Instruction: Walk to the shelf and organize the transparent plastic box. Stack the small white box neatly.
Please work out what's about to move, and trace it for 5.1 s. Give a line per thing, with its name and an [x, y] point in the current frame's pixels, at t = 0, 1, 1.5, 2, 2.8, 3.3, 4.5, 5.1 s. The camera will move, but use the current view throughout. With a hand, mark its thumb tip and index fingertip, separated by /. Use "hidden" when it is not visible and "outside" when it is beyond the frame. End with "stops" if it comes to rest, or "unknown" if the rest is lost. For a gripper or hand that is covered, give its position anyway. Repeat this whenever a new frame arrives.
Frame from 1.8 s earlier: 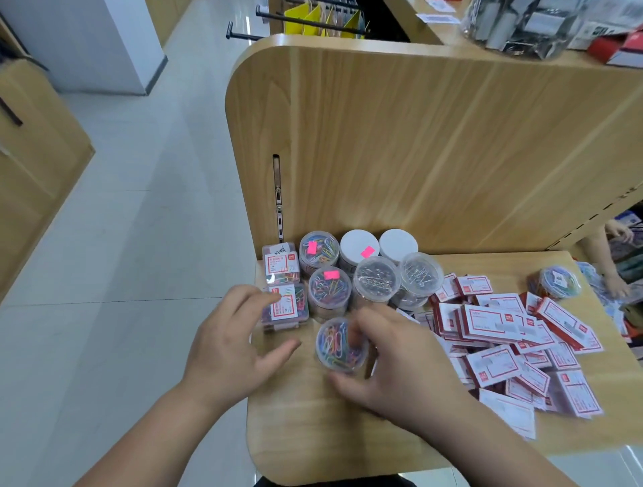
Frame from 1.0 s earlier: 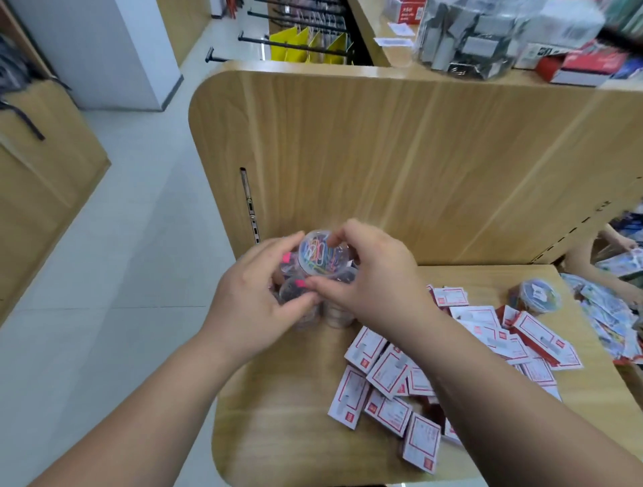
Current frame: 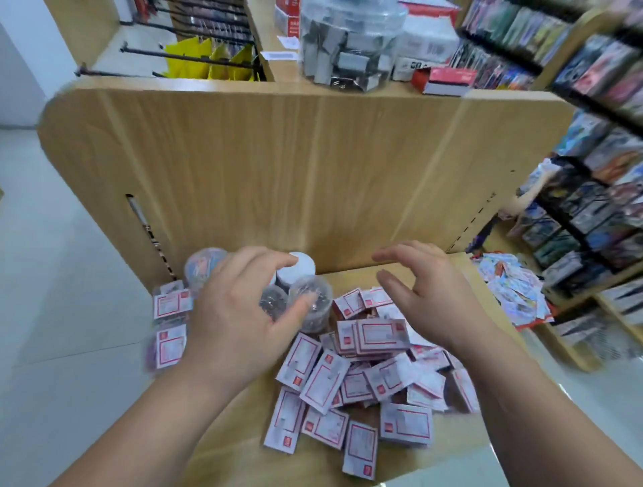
clear round tub of colored paper clips with white label: hidden [452, 283] [407, 278] [211, 302] [218, 312] stops
small white and red staple box: [298, 362] [298, 362] [298, 362] [298, 362] [298, 362] [298, 362] [329, 360] [389, 299]
small white and red staple box: [382, 334] [382, 334] [382, 334] [382, 334] [382, 334] [382, 334] [401, 318] [455, 283]
left hand: [307, 292]/[292, 264] [453, 340]/[430, 313] [403, 310]/[377, 263] [220, 334]/[193, 280] [220, 343]/[199, 290] [297, 388]/[282, 369] [337, 390]/[335, 345] [388, 317]/[388, 284]
right hand: [381, 272]/[374, 261] [454, 298]/[446, 269] [410, 308]/[410, 266] [231, 325]/[220, 290] [240, 328]/[242, 296] [349, 329]/[351, 312] [396, 340]/[391, 307] [452, 308]/[452, 280]

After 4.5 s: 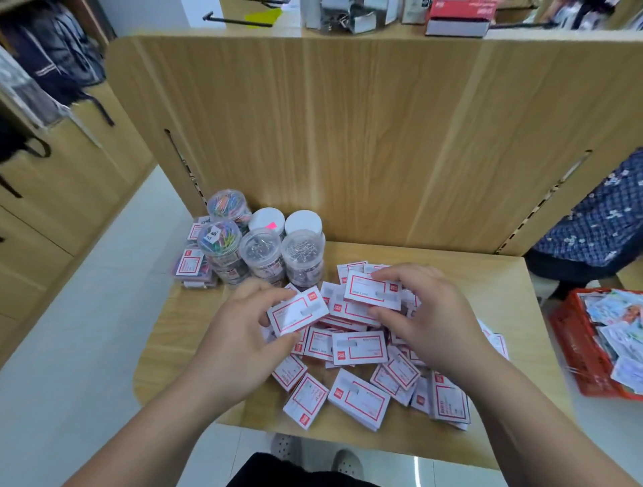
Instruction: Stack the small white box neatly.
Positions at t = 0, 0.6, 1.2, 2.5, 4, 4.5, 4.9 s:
small white and red staple box: [297, 310] [374, 274] [407, 243] [418, 253] stops
small white and red staple box: [373, 290] [447, 271] [464, 259] [454, 250] stops
small white and red staple box: hidden hidden [395, 318] [398, 313] [415, 253] [411, 253] [403, 251]
small white and red staple box: [464, 322] [464, 322] [464, 322] [465, 318] [460, 255] [465, 263] [474, 269]
left hand: [293, 337]/[300, 295] [361, 287]/[375, 255] [397, 251]/[405, 241] [400, 305]/[388, 283] [408, 263]/[407, 249] [409, 258]/[400, 243] [401, 260]/[397, 241]
right hand: [370, 314]/[374, 280] [441, 299]/[451, 268] [466, 279]/[470, 263] [469, 352]/[465, 305] [475, 268]/[482, 253] [465, 278]/[475, 255] [476, 284]/[483, 257]

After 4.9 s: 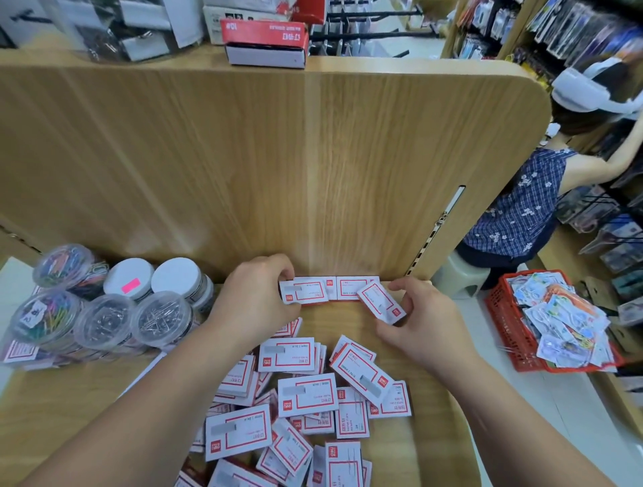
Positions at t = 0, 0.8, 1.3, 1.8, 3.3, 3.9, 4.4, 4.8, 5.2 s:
small white and red staple box: [303, 291] [313, 291] [315, 293] [313, 299] [316, 288] stops
small white and red staple box: [381, 301] [373, 298] [376, 299] [363, 290] [359, 287] stops
small white and red staple box: [286, 354] [286, 354] [286, 354] [286, 354] [286, 354] [286, 354] [289, 351] [293, 342] [308, 349]
left hand: [298, 304]/[292, 283] [305, 301]/[304, 283] [328, 299]/[324, 273] [313, 313]/[318, 288] [315, 292]/[300, 280] [294, 300]/[289, 294] [216, 400]/[210, 375] [242, 473]/[219, 424] [236, 458]/[227, 411]
right hand: [381, 321]/[388, 289] [382, 317]/[380, 289] [382, 319]/[382, 290] [376, 303]/[374, 291] [380, 300]/[377, 291] [360, 305]/[366, 292] [294, 370]/[294, 341] [301, 348]/[302, 342] [309, 359]/[296, 331]

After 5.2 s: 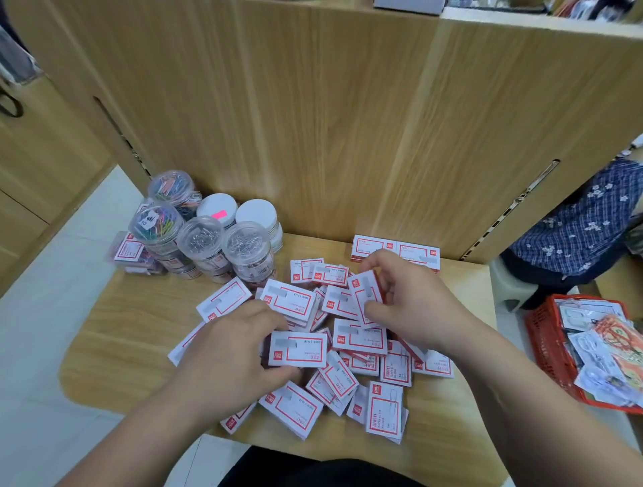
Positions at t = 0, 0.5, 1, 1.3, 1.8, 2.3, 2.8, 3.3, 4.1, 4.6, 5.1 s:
small white and red staple box: [298, 349] [294, 339] [276, 351] [276, 347] [344, 253] [378, 248] stops
small white and red staple box: [367, 297] [379, 297] [378, 302] [377, 302] [436, 257] [424, 255] stops
small white and red staple box: hidden hidden hidden hidden hidden hidden hidden hidden hidden [299, 302] [293, 286]
small white and red staple box: [360, 336] [360, 336] [360, 336] [360, 336] [360, 336] [360, 336] [360, 336] [360, 336] [368, 326] [357, 342] [359, 335]
left hand: [296, 370]/[288, 334] [333, 361]/[286, 314] [282, 388]/[287, 326] [302, 374]/[268, 347] [345, 271]/[338, 258] [366, 255]/[360, 250] [361, 253]/[353, 245] [346, 267]/[343, 254] [294, 327]/[294, 309] [281, 328]/[287, 325] [287, 322]/[285, 300]
right hand: [368, 305]/[360, 278] [384, 309]/[373, 288] [379, 325]/[371, 290] [381, 324]/[371, 290] [437, 278]/[455, 263] [434, 273]/[439, 259] [425, 271]/[438, 263] [403, 279]/[417, 269] [356, 362]/[370, 319] [382, 327]/[330, 310] [370, 352]/[357, 321]

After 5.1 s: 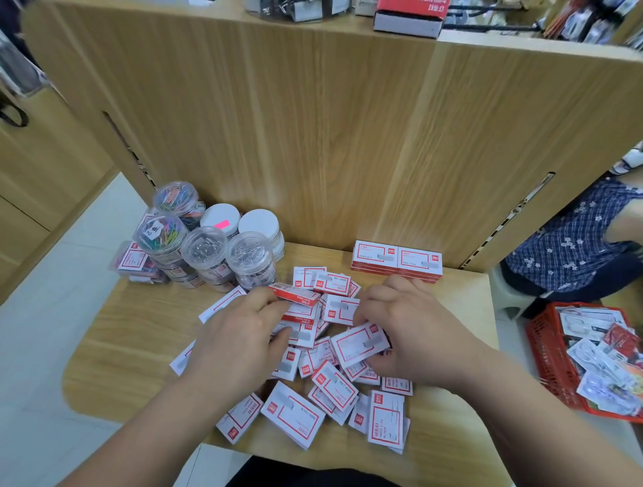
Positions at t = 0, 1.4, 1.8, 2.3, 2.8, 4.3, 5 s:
small white and red staple box: [294, 294] [298, 339] [363, 256] [375, 252] stops
small white and red staple box: [360, 343] [370, 315] [439, 270] [421, 260] stops
small white and red staple box: hidden hidden [351, 312] [351, 312] [351, 312] [344, 336] [371, 309]
left hand: [289, 331]/[286, 308] [308, 362]/[281, 343] [356, 272]/[356, 242] [367, 261]/[362, 251] [373, 260]/[366, 251] [283, 381]/[282, 338] [322, 373]/[322, 344]
right hand: [371, 361]/[358, 329] [370, 336]/[371, 303] [442, 290]/[448, 264] [430, 278]/[439, 263] [422, 275]/[435, 264] [367, 344]/[323, 313] [379, 323]/[370, 296]

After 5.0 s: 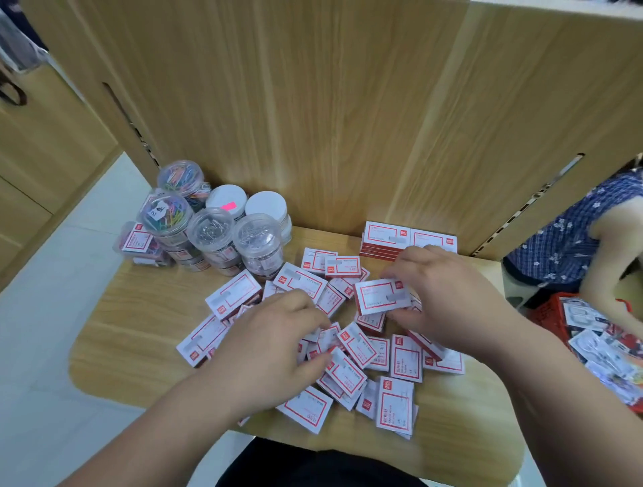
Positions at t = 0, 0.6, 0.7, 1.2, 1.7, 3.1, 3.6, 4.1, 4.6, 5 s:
small white and red staple box: [382, 295] [410, 293] [407, 291] [423, 277] [438, 243] [440, 238] stops
small white and red staple box: [300, 282] [308, 287] [309, 286] [326, 284] [376, 226] [386, 274] [400, 265] [374, 225] [390, 233] [393, 230]
left hand: [331, 358]/[331, 329] [280, 294]/[306, 263] [283, 288]/[312, 259] [328, 303]/[324, 264] [391, 233]/[379, 219] [393, 265]/[365, 258] [397, 258]/[396, 243] [361, 223]/[354, 210] [390, 225]/[366, 225] [398, 241]/[364, 232]
right hand: [390, 309]/[380, 283] [414, 312]/[415, 285] [410, 310]/[412, 283] [420, 300]/[430, 265] [442, 264]/[455, 254] [416, 281]/[414, 277] [425, 276]/[406, 261] [454, 252]/[469, 245] [441, 259]/[455, 249] [438, 260]/[456, 242]

